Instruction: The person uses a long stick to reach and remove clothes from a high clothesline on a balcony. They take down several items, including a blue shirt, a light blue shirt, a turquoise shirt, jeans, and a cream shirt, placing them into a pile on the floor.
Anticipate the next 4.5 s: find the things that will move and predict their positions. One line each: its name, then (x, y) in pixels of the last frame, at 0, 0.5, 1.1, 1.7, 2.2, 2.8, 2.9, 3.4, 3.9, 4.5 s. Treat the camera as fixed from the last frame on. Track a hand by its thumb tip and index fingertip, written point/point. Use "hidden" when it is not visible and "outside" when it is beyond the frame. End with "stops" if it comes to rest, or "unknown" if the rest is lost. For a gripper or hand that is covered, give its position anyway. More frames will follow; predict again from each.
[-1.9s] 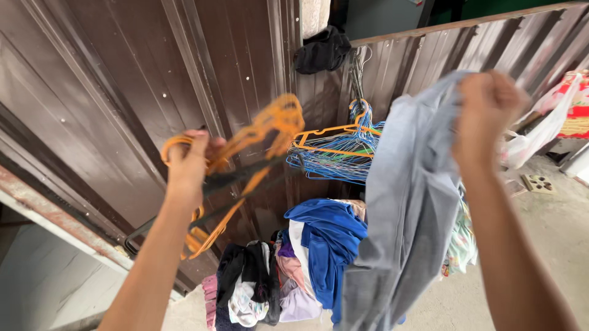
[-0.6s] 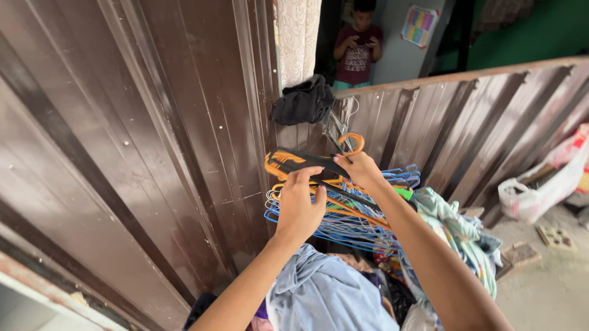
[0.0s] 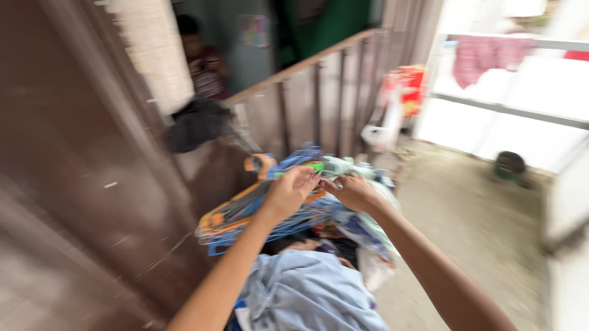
left hand: (318, 175)/(316, 169) (508, 182)/(491, 176) outside outside outside unknown
right hand: (321, 184)/(334, 185) (547, 245)/(574, 230) unknown

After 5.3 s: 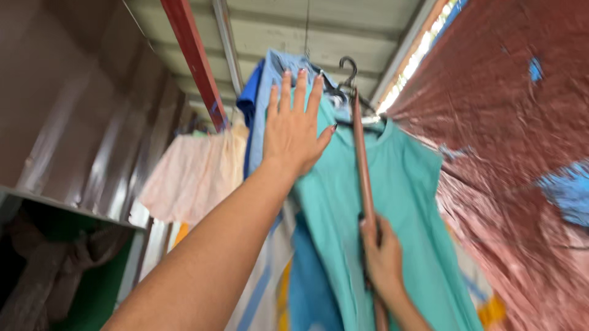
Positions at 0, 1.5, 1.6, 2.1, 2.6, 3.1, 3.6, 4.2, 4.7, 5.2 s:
turquoise shirt: (387, 225) outside outside outside hidden hidden hidden hidden hidden hidden
blue, white and yellow shorts: (299, 276) outside outside outside hidden hidden hidden hidden hidden hidden
bunch of black hangers: (352, 106) outside outside outside outside hidden hidden hidden hidden hidden
left hand: (333, 129)/(316, 77) outside outside outside outside outside unknown
right hand: (365, 219)/(373, 211) outside outside outside outside unknown

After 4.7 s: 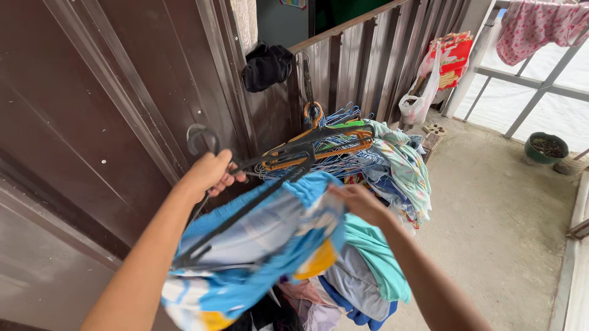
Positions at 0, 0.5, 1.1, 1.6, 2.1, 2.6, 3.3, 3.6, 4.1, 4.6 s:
blue, white and yellow shorts: (262, 244) (334, 250) (522, 223) (436, 144) (405, 150) stops
bunch of black hangers: (235, 193) (249, 173) (351, 143) (364, 151) (359, 142) (321, 128) (338, 129) (309, 143) hidden hidden
left hand: (228, 156)/(238, 178) (232, 147)/(236, 159) (352, 95)/(352, 122) (373, 136)/(367, 149) (368, 130)/(366, 134) (318, 140)/(299, 127) (329, 129)/(319, 119) (407, 153)/(389, 121) outside outside
right hand: (332, 188)/(328, 199) (427, 171)/(412, 176) (553, 96)/(547, 105) (429, 76)/(428, 72) (362, 120)/(363, 135) (318, 108)/(325, 124) (369, 123)/(375, 125) (462, 149)/(481, 142) outside outside

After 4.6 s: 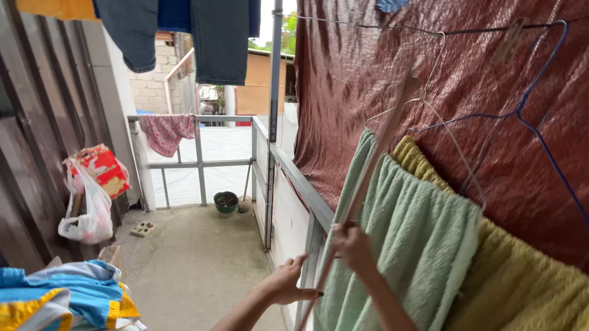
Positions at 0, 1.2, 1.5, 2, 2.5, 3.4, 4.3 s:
long brown stick: (354, 202) outside outside outside outside outside outside
blue jeans: (198, 37) (198, 37) (198, 37) (198, 37) (198, 37) outside outside
royal blue shirt: (173, 17) (173, 17) (173, 17) (173, 17) (173, 17) outside outside
left hand: (317, 299)/(303, 255) outside outside outside outside outside outside
right hand: (335, 228)/(337, 239) outside outside outside outside outside outside

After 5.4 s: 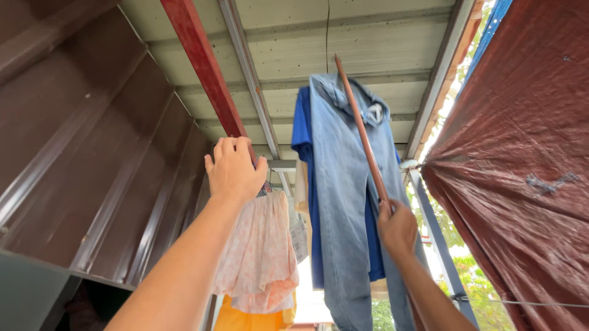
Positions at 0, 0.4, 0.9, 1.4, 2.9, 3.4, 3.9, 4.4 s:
long brown stick: (382, 193) (368, 203) (433, 320) hidden hidden hidden hidden hidden
blue jeans: (359, 184) (380, 212) hidden hidden hidden hidden hidden hidden
royal blue shirt: (308, 165) (256, 155) hidden hidden hidden hidden hidden hidden
left hand: (263, 160)/(247, 144) (290, 168)/(271, 143) (340, 184)/(318, 169) (430, 278)/(399, 250) unknown
right hand: (382, 202)/(387, 201) (362, 200)/(368, 214) (409, 237)/(405, 269) outside unknown

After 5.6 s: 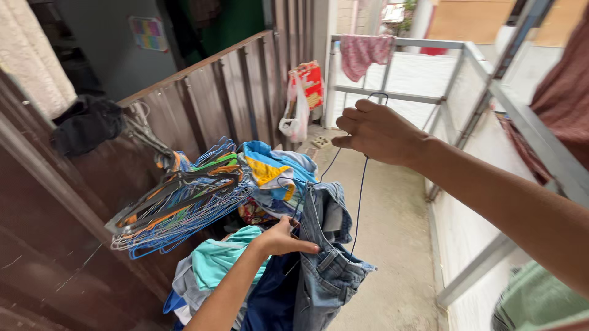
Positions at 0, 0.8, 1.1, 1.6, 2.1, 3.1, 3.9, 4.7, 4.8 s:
blue jeans: (327, 267) (334, 242) (334, 228) (332, 217) (335, 228) (304, 246) (289, 254) (318, 245) (331, 243)
royal blue shirt: (274, 294) (286, 290) (290, 301) (287, 290) (288, 305) (280, 288) (242, 308) (288, 287) (304, 274)
blue wire hanger: (345, 184) (371, 163) (382, 136) (383, 125) (245, 139) hidden hidden hidden hidden
blue wire hanger: hidden hidden hidden (324, 110) (307, 139) (377, 162) (164, 184) (176, 221) (176, 221)
left hand: (315, 250)/(294, 222) (305, 185)/(308, 192) (284, 176)/(282, 181) (284, 197)/(282, 215) (269, 210)/(278, 213) (261, 213)/(264, 224) (243, 234)/(251, 253) (295, 208)/(292, 232) (315, 199)/(311, 221)
right hand: (359, 150)/(337, 145) (387, 145)/(368, 130) (400, 116)/(392, 96) (411, 94)/(392, 83) (379, 160)/(373, 144) (375, 166)/(374, 191) (265, 168)/(263, 153) (348, 238)/(329, 219) (341, 238)/(331, 215)

